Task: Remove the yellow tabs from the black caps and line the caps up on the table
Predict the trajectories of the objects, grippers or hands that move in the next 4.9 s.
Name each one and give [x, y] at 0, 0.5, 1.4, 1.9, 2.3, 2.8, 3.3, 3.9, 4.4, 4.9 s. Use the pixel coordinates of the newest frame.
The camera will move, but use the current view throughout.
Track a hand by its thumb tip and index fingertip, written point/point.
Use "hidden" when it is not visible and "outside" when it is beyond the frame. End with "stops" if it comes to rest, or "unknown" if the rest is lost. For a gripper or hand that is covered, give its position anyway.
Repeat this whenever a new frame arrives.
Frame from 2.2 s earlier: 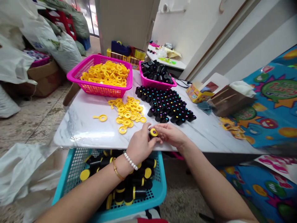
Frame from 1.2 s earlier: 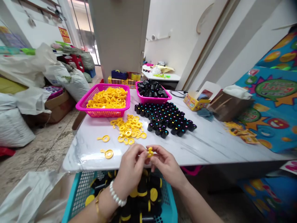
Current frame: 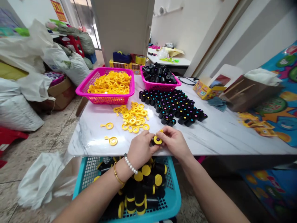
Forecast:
yellow ring tab: [158, 140] [159, 140] [158, 140] [144, 170] hidden hidden hidden hidden hidden hidden
black cap with purple dot: [154, 142] [157, 144] [155, 142] [143, 174] hidden hidden hidden hidden hidden hidden
yellow ring tab: [113, 141] [113, 141] [113, 141] [113, 141] [167, 143] [180, 131] [171, 141] [160, 138] [156, 140] [155, 137]
black cap with blue dot: hidden hidden hidden hidden hidden hidden [158, 138] [153, 142] [151, 143] [151, 139]
left hand: [158, 145]/[156, 141] [158, 136]/[157, 142] [160, 145]/[160, 144] [116, 157]/[115, 143] [165, 143]/[166, 145] [173, 133]/[170, 126] [162, 141]/[160, 137] [155, 146]/[154, 142] [156, 146]/[153, 143] [157, 142]/[152, 145]
right hand: [156, 132]/[160, 136] [157, 133]/[160, 138] [155, 137]/[157, 135] [147, 162]/[142, 161] [167, 145]/[163, 139] [182, 129]/[177, 122] [174, 141]/[170, 135] [157, 135]/[156, 135] [153, 136]/[154, 135] [153, 135]/[159, 139]

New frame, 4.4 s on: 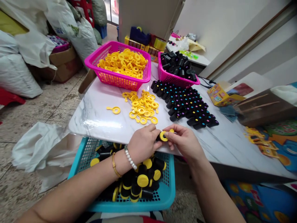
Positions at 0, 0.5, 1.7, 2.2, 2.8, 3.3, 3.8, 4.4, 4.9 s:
yellow ring tab: [164, 136] [164, 132] [160, 151] hidden hidden hidden hidden hidden hidden
black cap with blue dot: [159, 138] [161, 134] [159, 156] hidden hidden hidden hidden hidden hidden
yellow ring tab: hidden hidden hidden [161, 124] [178, 127] [170, 124] [168, 125] [171, 127] [171, 125]
black cap: hidden hidden hidden hidden [171, 116] [164, 125] [165, 126] [168, 128] [167, 128]
left hand: [163, 142]/[160, 138] [168, 139]/[160, 140] [160, 132]/[157, 130] [162, 123]/[158, 126] [175, 122]/[171, 116] [169, 130]/[167, 126] [167, 130]/[163, 126] [175, 122]/[166, 127] [171, 121]/[167, 127]
right hand: [164, 132]/[164, 130] [165, 131]/[169, 136] [160, 149]/[156, 146] [173, 132]/[169, 127] [179, 128]/[174, 121] [171, 123]/[169, 118] [170, 121]/[172, 122] [172, 120]/[171, 123] [172, 124]/[173, 124]

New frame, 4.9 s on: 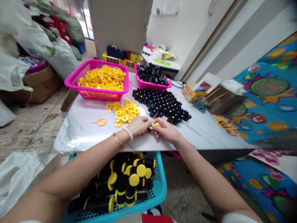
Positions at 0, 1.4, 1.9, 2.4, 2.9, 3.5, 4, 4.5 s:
yellow ring tab: hidden hidden [134, 125] [147, 139] [156, 148] [151, 127] stops
left hand: [152, 123]/[150, 129] [133, 121]/[132, 123] [131, 115]/[132, 118] [152, 115]/[148, 111] [153, 128]/[151, 124] [150, 131]/[147, 130] [150, 131]/[147, 130] [153, 122]/[151, 128]
right hand: [152, 126]/[154, 126] [152, 138]/[151, 138] [140, 129]/[138, 127] [149, 139]/[145, 133] [157, 155]/[150, 152] [151, 122]/[150, 123] [150, 121]/[151, 124] [151, 121]/[153, 126]

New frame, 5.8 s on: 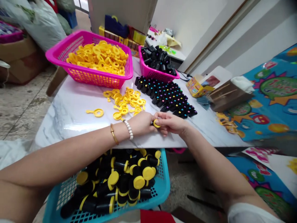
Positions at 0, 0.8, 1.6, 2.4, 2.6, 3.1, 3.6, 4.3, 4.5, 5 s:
yellow ring tab: [156, 123] [156, 142] hidden hidden hidden hidden hidden hidden hidden hidden
black cap with blue dot: [153, 123] [150, 146] hidden hidden hidden hidden hidden hidden hidden hidden
yellow ring tab: hidden hidden [172, 107] [164, 107] [161, 112] [161, 120] [163, 127] [155, 120] stops
black cap with pink dot: hidden hidden hidden [161, 111] [156, 114] [154, 117] [152, 120] [150, 122] [150, 122] [153, 125]
left hand: [156, 130]/[154, 128] [142, 110]/[138, 110] [158, 120]/[155, 117] [158, 119]/[160, 107] [160, 119]/[160, 113] [155, 121]/[159, 116] [153, 126]/[153, 121] [155, 127]/[151, 124] [154, 127]/[151, 125] [160, 118]/[154, 125]
right hand: [156, 124]/[156, 121] [153, 141]/[147, 143] [170, 111]/[171, 113] [164, 111]/[165, 112] [161, 114]/[162, 116] [164, 125]/[163, 124] [162, 130]/[161, 123] [155, 124]/[153, 117] stops

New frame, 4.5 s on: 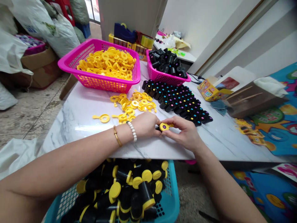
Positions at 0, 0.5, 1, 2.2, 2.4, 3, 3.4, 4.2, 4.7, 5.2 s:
yellow ring tab: [164, 127] [165, 129] [165, 131] [166, 132] [166, 135] [169, 167] hidden hidden hidden hidden
black cap with pink dot: [159, 128] [162, 132] [162, 133] [160, 132] [161, 134] [169, 172] hidden hidden hidden hidden
left hand: [163, 134]/[159, 131] [171, 125]/[163, 132] [167, 125]/[162, 130] [163, 139]/[161, 138] [164, 139]/[162, 137] [156, 131]/[158, 129] [163, 124]/[163, 118] [189, 189]/[186, 184] [177, 110]/[168, 101] unknown
right hand: [164, 132]/[162, 124] [164, 132]/[163, 124] [165, 127]/[167, 131] [175, 127]/[167, 126] [166, 132]/[164, 128] [164, 176]/[167, 161] [219, 129]/[223, 122] [196, 130]/[205, 116] [191, 130]/[199, 115] [187, 125]/[191, 112]

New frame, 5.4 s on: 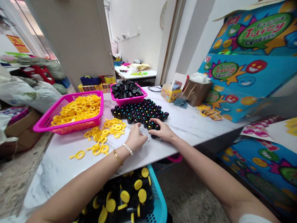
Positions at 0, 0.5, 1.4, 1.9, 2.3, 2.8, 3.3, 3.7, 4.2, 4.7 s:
bunch of black caps: [153, 126] [141, 132] [138, 137] stops
yellow ring tab: hidden hidden [102, 162] [122, 165] [144, 156] [134, 162] [122, 159] [121, 159] [122, 156] [122, 162]
black cap with blue dot: hidden hidden [138, 144] [138, 144] [138, 144] [124, 160] [122, 162] [122, 161] [123, 160] [120, 162]
left hand: [145, 135]/[141, 124] [143, 143]/[139, 127] [101, 161]/[104, 159] [121, 171]/[122, 168] [137, 150]/[134, 144] [125, 164]/[124, 157] [123, 165]/[123, 162] [121, 166]/[120, 165] [123, 169]/[127, 165] [124, 166]/[125, 164]
right hand: [149, 131]/[150, 120] [138, 137]/[138, 125] [136, 179]/[130, 178] [125, 169]/[116, 159] [143, 155]/[148, 155] [136, 162]/[136, 162] [122, 154]/[127, 159] [123, 156]/[126, 160] [122, 151]/[126, 156] [123, 155]/[128, 160]

